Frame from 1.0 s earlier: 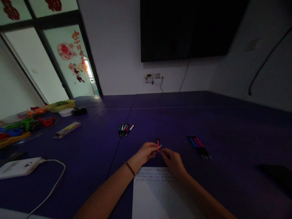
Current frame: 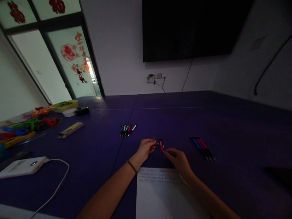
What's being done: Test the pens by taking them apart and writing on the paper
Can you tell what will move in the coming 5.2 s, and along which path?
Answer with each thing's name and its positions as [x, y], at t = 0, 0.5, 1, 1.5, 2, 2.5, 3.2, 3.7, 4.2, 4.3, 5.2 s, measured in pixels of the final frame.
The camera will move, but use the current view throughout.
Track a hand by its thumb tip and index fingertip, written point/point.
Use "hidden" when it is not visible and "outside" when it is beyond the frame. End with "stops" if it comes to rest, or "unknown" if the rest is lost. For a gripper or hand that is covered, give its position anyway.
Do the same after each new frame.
black pen grip section: [171, 154] [169, 157] [170, 155] hidden hidden hidden [170, 154] [161, 153] [159, 154] [160, 154] [165, 147]
left hand: [156, 142]/[156, 143] [156, 142]/[156, 143] [157, 141]/[158, 140] [159, 142]/[160, 141] [162, 149]/[163, 149] [158, 145]/[159, 145] [166, 153]/[166, 148] [159, 151]/[159, 151] [156, 147]/[156, 151] [157, 149]/[158, 154] [157, 147]/[159, 148]
right hand: [164, 152]/[163, 154] [162, 156]/[162, 160] [163, 154]/[164, 158] [164, 153]/[164, 157] [163, 151]/[161, 155] [163, 150]/[162, 155] [168, 148]/[165, 147] [161, 151]/[162, 159] [161, 154]/[158, 161] [163, 152]/[160, 161] [165, 148]/[168, 153]

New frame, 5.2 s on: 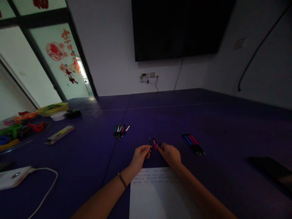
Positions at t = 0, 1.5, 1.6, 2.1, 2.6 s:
right hand: [159, 147]/[162, 151] [161, 147]/[159, 144] [160, 147]/[158, 144] [167, 145]/[160, 142] [166, 146]/[159, 142]

